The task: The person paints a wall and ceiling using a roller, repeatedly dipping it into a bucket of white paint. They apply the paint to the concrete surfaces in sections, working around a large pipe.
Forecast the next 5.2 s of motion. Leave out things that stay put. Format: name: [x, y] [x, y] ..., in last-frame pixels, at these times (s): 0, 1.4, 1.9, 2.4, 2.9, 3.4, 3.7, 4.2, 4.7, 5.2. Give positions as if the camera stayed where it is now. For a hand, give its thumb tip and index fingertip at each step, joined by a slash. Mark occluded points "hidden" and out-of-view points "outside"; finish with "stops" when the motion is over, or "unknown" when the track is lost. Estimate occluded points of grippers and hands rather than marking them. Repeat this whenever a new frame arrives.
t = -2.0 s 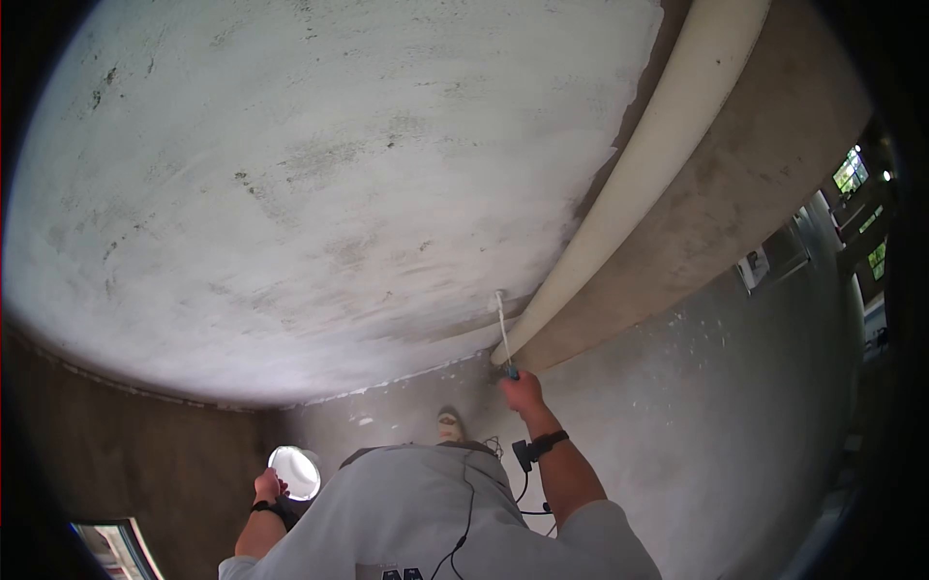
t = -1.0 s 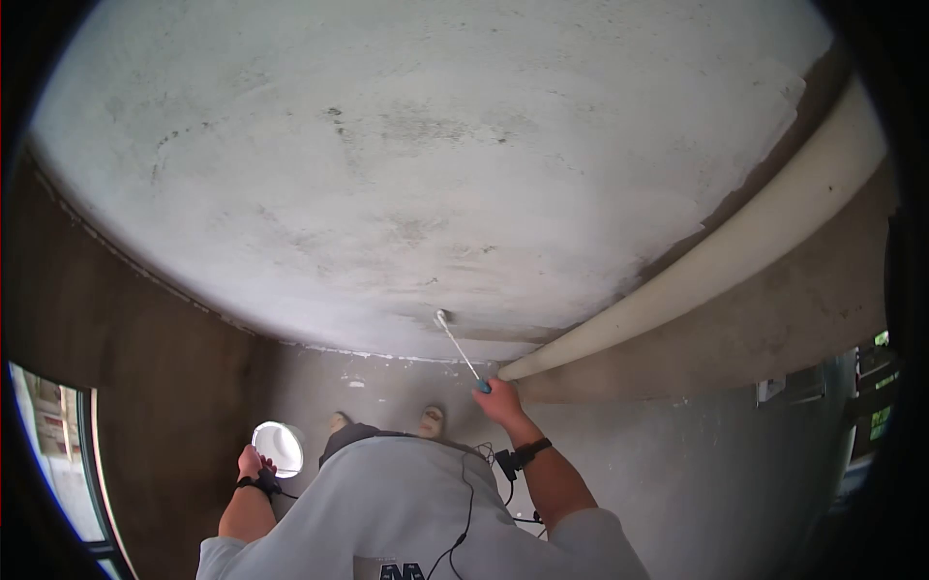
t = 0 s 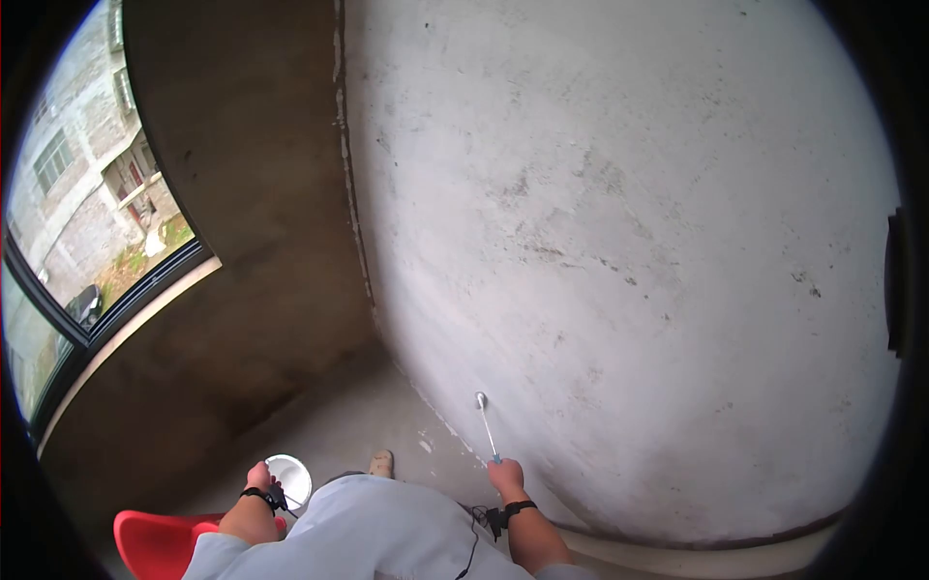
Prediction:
small paint roller with blue handle: [488, 429] [594, 551] [594, 545] [550, 504] [495, 445] [526, 478] [562, 516] [599, 547] [585, 530] [544, 496]
white paint bucket: [287, 481] [352, 442] [378, 425] [326, 407] [287, 399] [296, 410] [313, 412] [346, 414] [334, 423] [316, 391]
left hand: [267, 465]/[272, 468] [337, 423]/[335, 429] [363, 404]/[360, 411] [316, 389]/[315, 394] [282, 384]/[281, 388] [290, 392]/[289, 396] [308, 396]/[305, 399] [334, 395]/[333, 400] [324, 399]/[325, 405] [311, 374]/[311, 380]
right hand: [495, 462]/[500, 468] [567, 570]/[557, 574] [565, 563]/[554, 566] [522, 530]/[514, 535] [480, 480]/[481, 486] [497, 506]/[495, 512] [526, 534]/[519, 538] [568, 558]/[560, 561] [548, 548]/[542, 551] [508, 517]/[502, 522]

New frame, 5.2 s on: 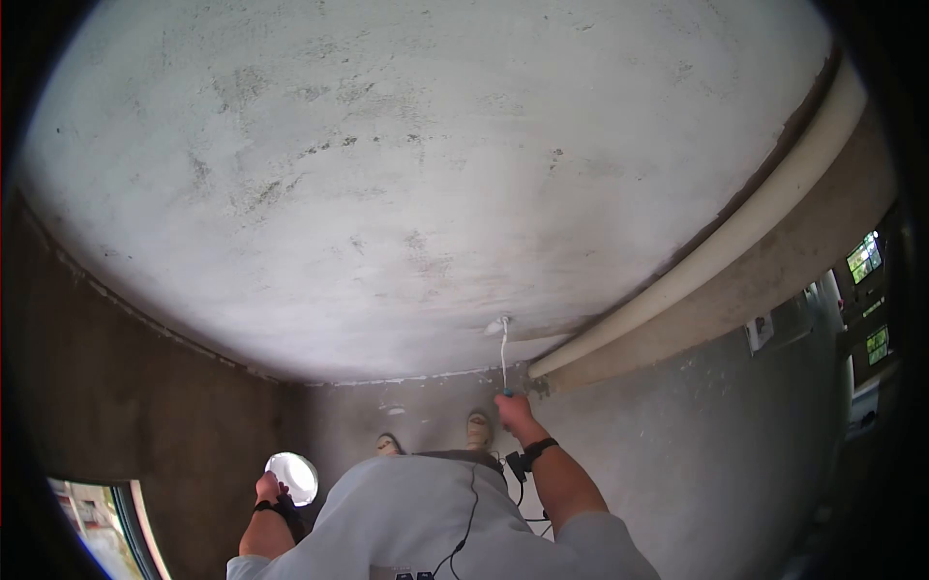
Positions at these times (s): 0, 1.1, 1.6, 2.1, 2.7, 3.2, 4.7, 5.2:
small paint roller with blue handle: [504, 355] [506, 353] [549, 349] [599, 336] [536, 354] [454, 362] [600, 342] [540, 358]
white paint bucket: [290, 478] [315, 461] [327, 465] [328, 473] [310, 464] [304, 460] [390, 424] [444, 396]
left hand: [273, 473]/[279, 477] [298, 452]/[305, 461] [309, 460]/[317, 470] [304, 465]/[312, 472] [294, 454]/[301, 463] [285, 462]/[292, 469] [366, 418]/[369, 422] [424, 384]/[428, 392]
right hand: [501, 397]/[502, 404] [519, 396]/[523, 400] [550, 389]/[553, 395] [582, 364]/[581, 371] [537, 392]/[535, 399] [473, 395]/[482, 399] [598, 373]/[595, 381] [564, 388]/[566, 391]

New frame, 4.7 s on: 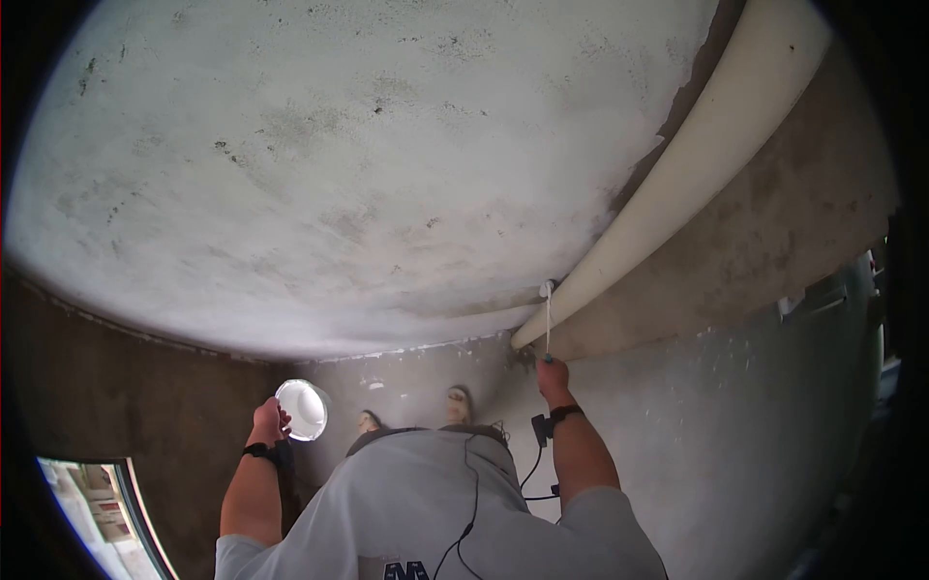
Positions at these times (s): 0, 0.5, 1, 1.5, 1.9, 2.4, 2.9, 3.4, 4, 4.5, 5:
small paint roller with blue handle: [549, 320] [457, 344] [387, 380] [386, 391] [371, 387] [370, 389] [364, 388] stops
white paint bucket: [302, 409] [337, 386] [352, 372] [357, 383] [350, 379] [344, 380] [345, 385] [344, 388] [341, 393] [331, 394] [325, 392]
left hand: [279, 402]/[281, 407] [315, 373]/[319, 381] [337, 364]/[343, 373] [352, 378]/[352, 389] [349, 374]/[352, 387] [341, 376]/[346, 388] [338, 380]/[344, 391] [337, 384]/[347, 395] [332, 388]/[342, 398] [322, 386]/[332, 395] [315, 385]/[323, 392]
right hand: [543, 360]/[544, 368] [485, 380]/[493, 382] [418, 405]/[431, 412] [392, 401]/[400, 411] [378, 398]/[385, 408] [379, 403]/[386, 413] [374, 403]/[380, 413] [374, 404]/[380, 413] [370, 410]/[377, 419] [385, 421]/[397, 428] [389, 415]/[398, 412]

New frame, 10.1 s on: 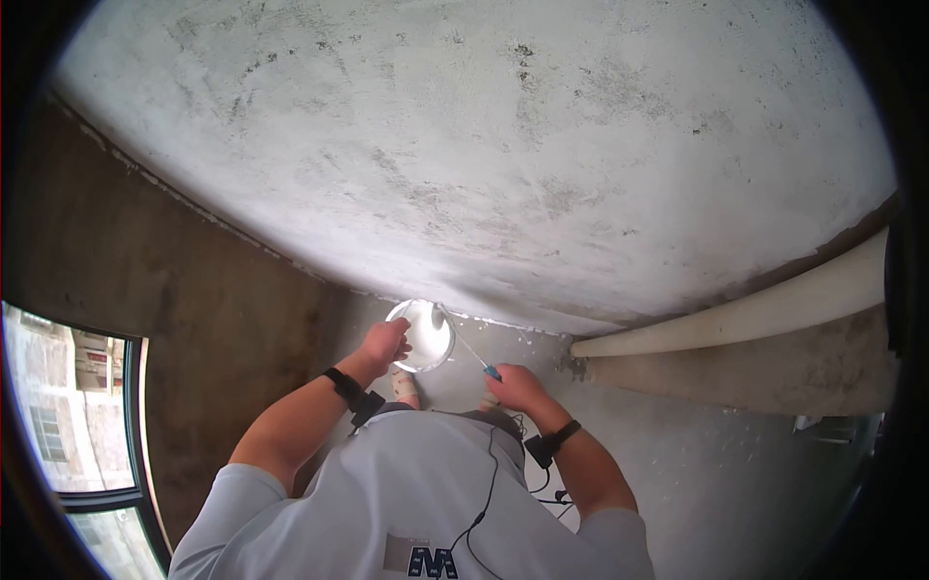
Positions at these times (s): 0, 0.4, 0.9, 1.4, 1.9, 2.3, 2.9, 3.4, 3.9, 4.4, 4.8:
small paint roller with blue handle: [464, 342] [452, 354] [466, 344] [466, 330] [547, 331] [595, 354] [623, 343] [625, 339] [559, 332] [472, 316] [520, 326]
white paint bucket: [420, 336] [414, 339] [419, 332] [419, 333] [400, 334] [350, 348] [327, 390] [317, 407] [301, 391] [266, 389] [277, 417]
left hand: [408, 323]/[412, 333] [411, 322]/[413, 334] [408, 318]/[411, 326] [412, 315]/[415, 324] [384, 318]/[382, 326] [332, 332]/[331, 342] [292, 373]/[295, 387] [279, 392]/[283, 409] [260, 379]/[263, 394] [234, 380]/[239, 394] [240, 395]/[255, 403]
right hand: [491, 378]/[498, 382] [482, 379]/[492, 385] [492, 377]/[501, 383] [496, 371]/[502, 373] [545, 377]/[552, 381] [580, 393]/[586, 398] [595, 368]/[597, 374] [594, 355]/[597, 360] [535, 368]/[540, 373] [469, 361]/[476, 362] [513, 369]/[519, 369]

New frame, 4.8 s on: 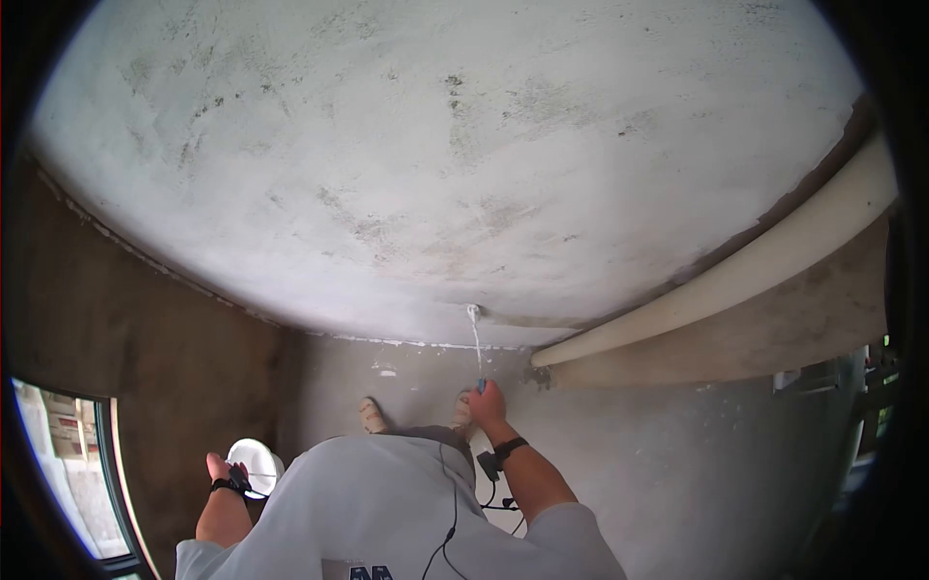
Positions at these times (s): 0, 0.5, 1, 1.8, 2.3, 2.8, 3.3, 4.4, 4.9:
small paint roller with blue handle: [478, 345] [556, 348] [560, 347] [405, 332] [494, 340] [543, 346] [501, 344] [519, 349] [464, 341]
white paint bucket: [254, 468] [274, 445] [283, 441] [253, 456] [270, 454] [279, 446] [264, 457] [276, 442] [269, 440]
left hand: [213, 450]/[229, 457] [235, 447]/[244, 455] [245, 435]/[248, 440] [222, 449]/[227, 448] [237, 446]/[243, 458] [242, 440]/[248, 452] [231, 451]/[238, 461] [241, 431]/[248, 442] [239, 435]/[245, 446]
right hand: [478, 388]/[484, 387] [553, 385]/[556, 391] [557, 385]/[559, 393] [426, 368]/[436, 370] [502, 383]/[508, 387] [539, 386]/[542, 391] [502, 385]/[508, 387] [525, 391]/[532, 393] [468, 392]/[472, 395]

